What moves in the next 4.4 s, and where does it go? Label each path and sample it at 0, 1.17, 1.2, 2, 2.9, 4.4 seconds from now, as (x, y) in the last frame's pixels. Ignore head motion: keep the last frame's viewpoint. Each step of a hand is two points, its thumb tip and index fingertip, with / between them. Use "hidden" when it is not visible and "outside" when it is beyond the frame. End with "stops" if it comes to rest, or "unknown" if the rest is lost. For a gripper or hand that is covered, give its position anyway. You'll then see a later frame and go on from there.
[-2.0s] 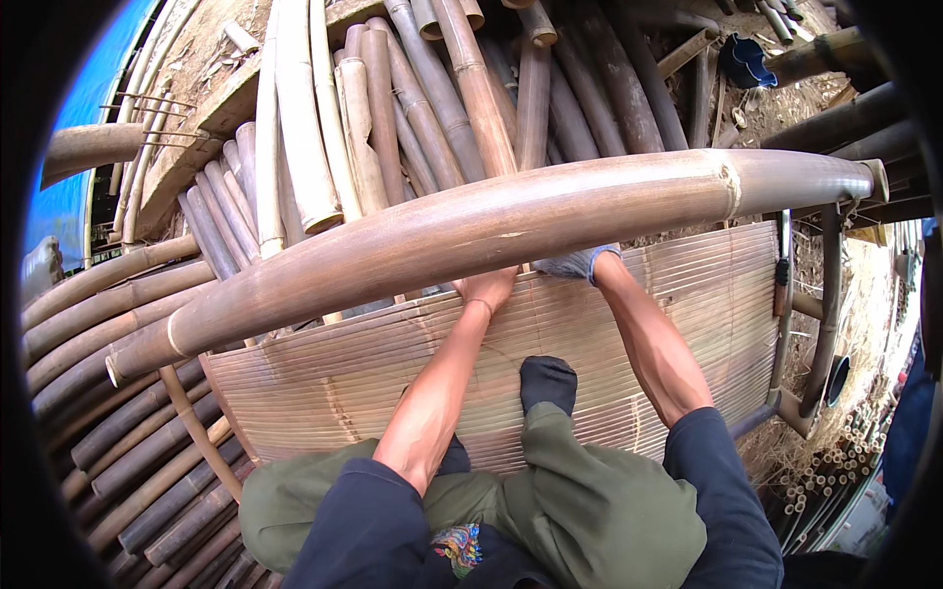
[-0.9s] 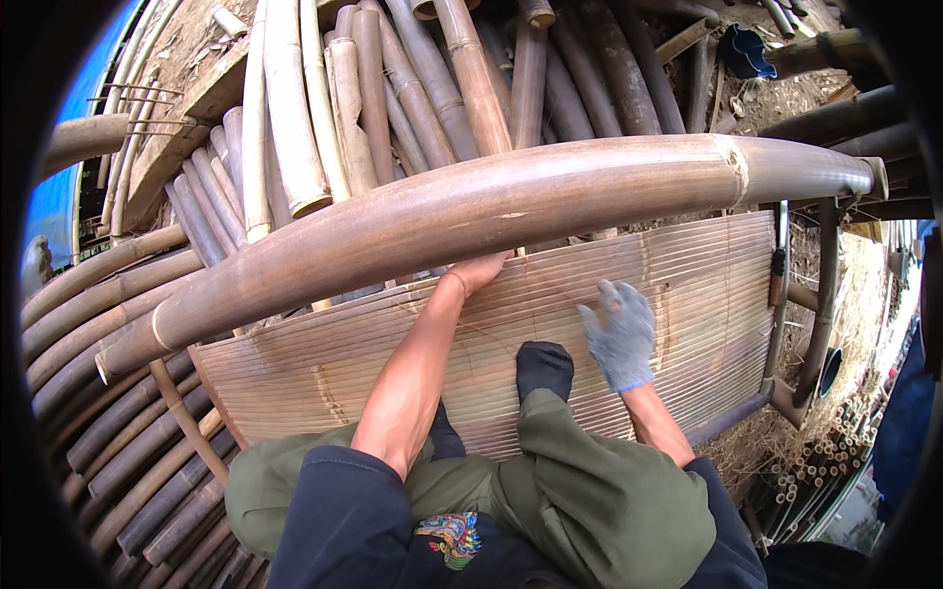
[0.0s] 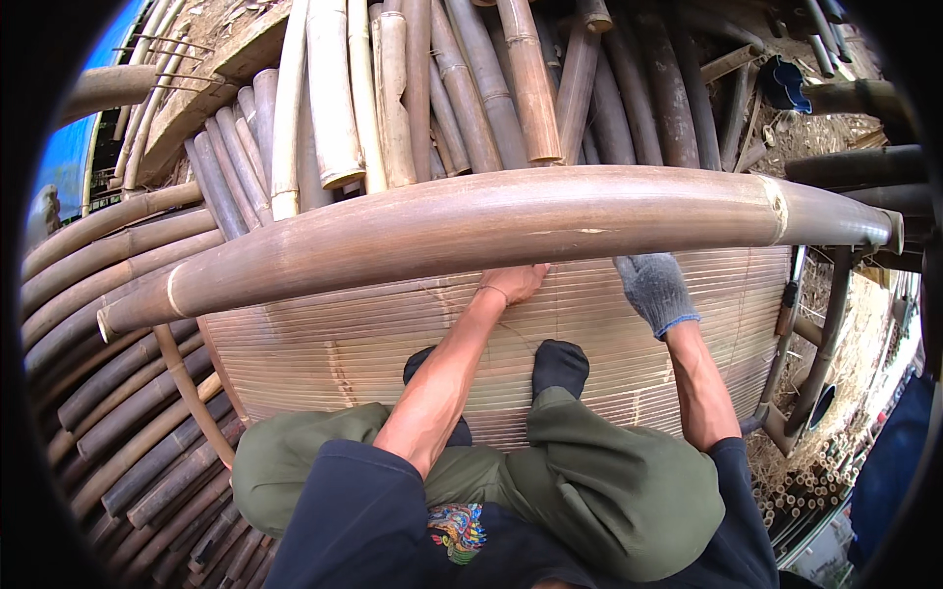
thin binding wire: (519, 336) (589, 286) (592, 287) (414, 373) (419, 298) hidden
left hand: (548, 258)/(543, 247) (435, 305)/(445, 299) (438, 306)/(446, 299) (429, 342)/(431, 321) (424, 287)/(416, 284) (423, 255)/(423, 244)
right hand: (612, 276)/(613, 276) (743, 314)/(761, 304) (727, 313)/(744, 300) (464, 283)/(457, 278) (421, 331)/(419, 320) (440, 255)/(448, 233)

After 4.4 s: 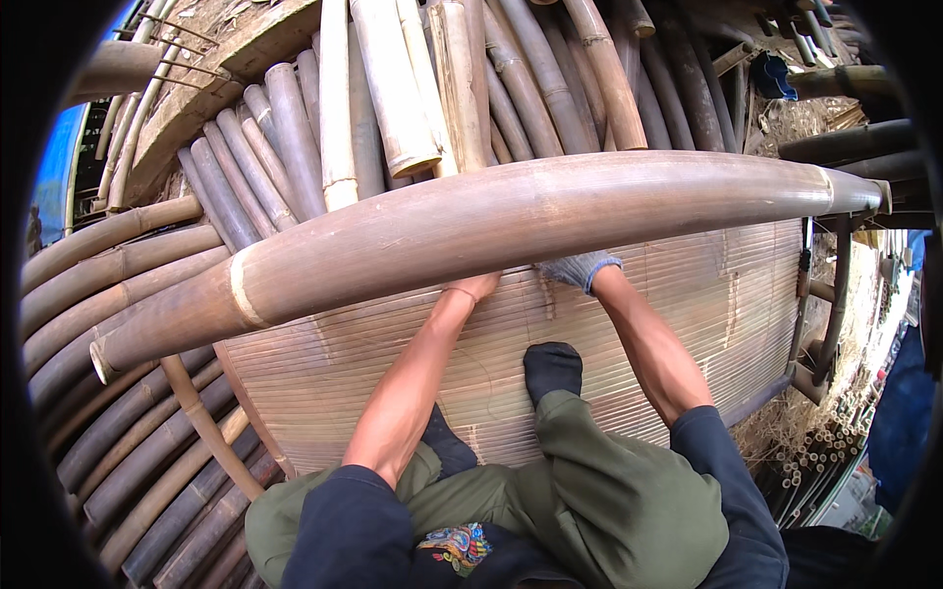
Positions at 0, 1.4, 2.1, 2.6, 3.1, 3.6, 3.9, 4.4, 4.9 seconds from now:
thin binding wire: hidden (535, 280) (527, 300) (522, 315) (609, 330) hidden hidden hidden hidden
thin binding wire: hidden hidden hidden hidden hidden hidden hidden (314, 347) (350, 294)
left hand: (501, 246)/(495, 235) (508, 267)/(505, 259) (515, 270)/(505, 258) (479, 289)/(488, 274) (471, 396)/(474, 381) (342, 361)/(351, 344) (367, 357)/(370, 349) (314, 344)/(306, 336) (271, 310)/(274, 312)
right hand: (528, 242)/(531, 220) (557, 289)/(571, 299) (518, 341)/(509, 326) (587, 294)/(587, 310) (754, 279)/(770, 269) (542, 314)/(539, 278) (484, 320)/(482, 287) (318, 376)/(341, 339) (447, 253)/(466, 255)

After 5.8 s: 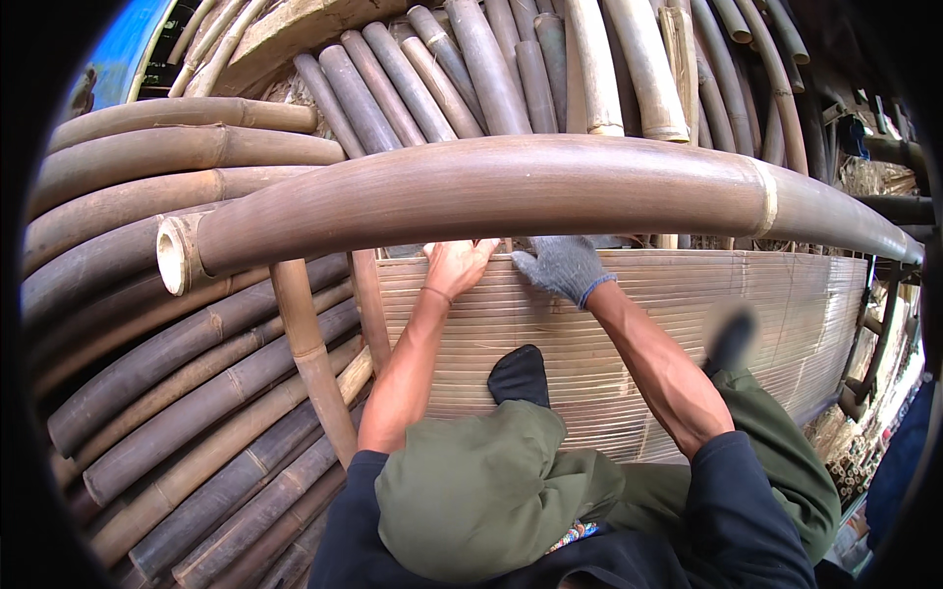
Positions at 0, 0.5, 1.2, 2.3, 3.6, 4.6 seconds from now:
long thin bamboo strip: hidden hidden hidden hidden (884, 374) (835, 376)
thin binding wire: (504, 252) (580, 312) (521, 253) (538, 276) hidden hidden
left hand: (495, 235)/(489, 234) (500, 241)/(496, 233) (505, 251)/(497, 255) (504, 248)/(497, 256) (665, 284)/(638, 264) (800, 367)/(792, 356)
right hand: (515, 248)/(524, 231) (706, 427)/(708, 425) (540, 267)/(546, 268) (566, 308)/(572, 308) (857, 406)/(861, 406) (773, 364)/(760, 344)

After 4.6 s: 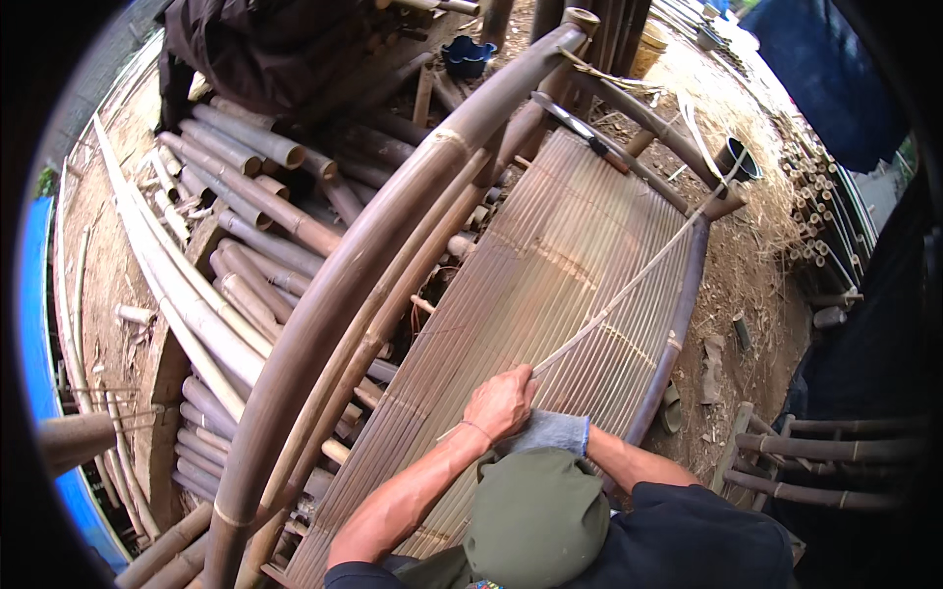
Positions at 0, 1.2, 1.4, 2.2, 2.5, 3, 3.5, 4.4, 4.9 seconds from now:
long thin bamboo strip: (614, 303) (336, 501) (321, 465) (410, 321) (408, 324) (407, 330) (369, 372) (287, 507) (289, 509)
left hand: (538, 386)/(525, 383) (298, 549)/(295, 545) (304, 554)/(289, 539) (329, 509)/(328, 515) (324, 512)/(325, 519) (333, 509)/(329, 507) (331, 516)/(318, 496) (305, 527)/(303, 523) (332, 529)/(303, 524)
right hand: (510, 418)/(498, 406) (551, 223)/(542, 232) (490, 266)/(483, 277) (490, 220)/(509, 207) (492, 224)/(508, 214) (494, 227)/(518, 213) (477, 227)/(500, 215) (361, 505)/(359, 492) (364, 524)/(372, 518)

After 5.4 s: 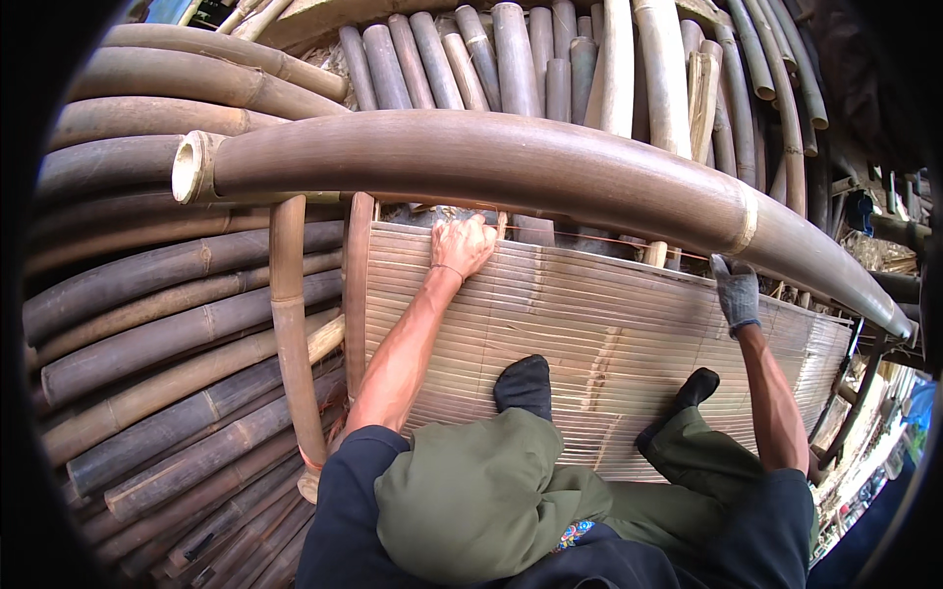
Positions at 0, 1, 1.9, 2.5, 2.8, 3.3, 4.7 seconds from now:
thin binding wire: (604, 240) (497, 242) (572, 248) (533, 268) (585, 235) (511, 240) (521, 245)
right hand: (712, 259)/(712, 266) (501, 246)/(510, 230) (638, 295)/(655, 244) (563, 297)/(562, 301) (632, 298)/(639, 248) (525, 258)/(539, 245) (552, 290)/(561, 288)

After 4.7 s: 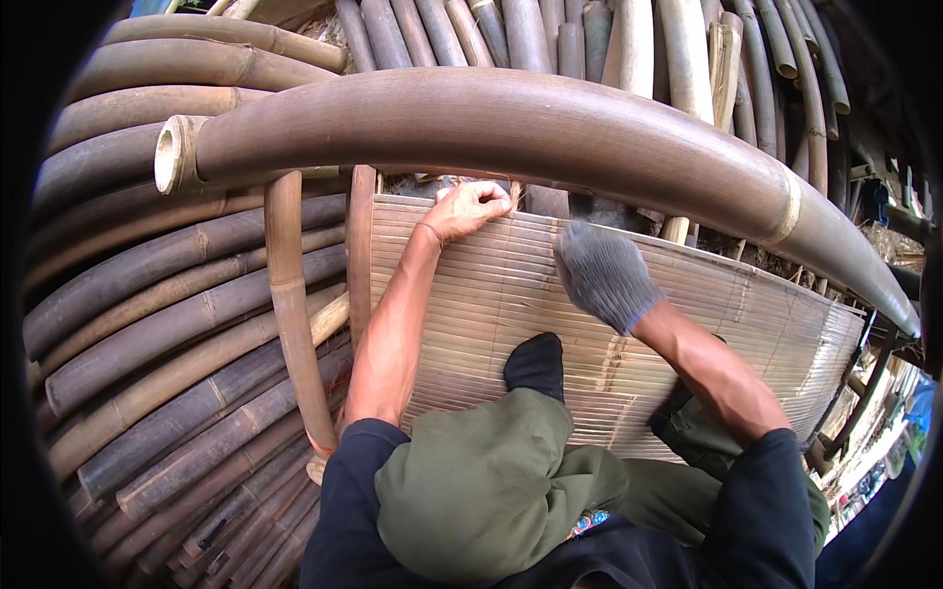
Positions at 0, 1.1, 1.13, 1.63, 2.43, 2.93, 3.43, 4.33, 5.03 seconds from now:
thin binding wire: hidden hidden hidden hidden hidden hidden hidden (704, 257) (801, 306)
thin binding wire: (538, 215) (603, 279) (598, 274) (524, 212) (539, 227) hidden hidden hidden hidden
left hand: (510, 206)/(504, 207) (490, 227)/(494, 208) (485, 227)/(490, 206) (503, 228)/(509, 219) (502, 207)/(491, 207) (501, 214)/(487, 217) (561, 364)/(575, 354) (674, 282)/(682, 269) (701, 232)/(697, 227)
right hand: (571, 264)/(580, 262) (727, 389)/(730, 346) (694, 371)/(692, 331) (540, 226)/(544, 217) (577, 249)/(583, 252) (538, 291)/(541, 289) (701, 309)/(696, 289) (723, 264)/(725, 259) (859, 359)/(857, 354)

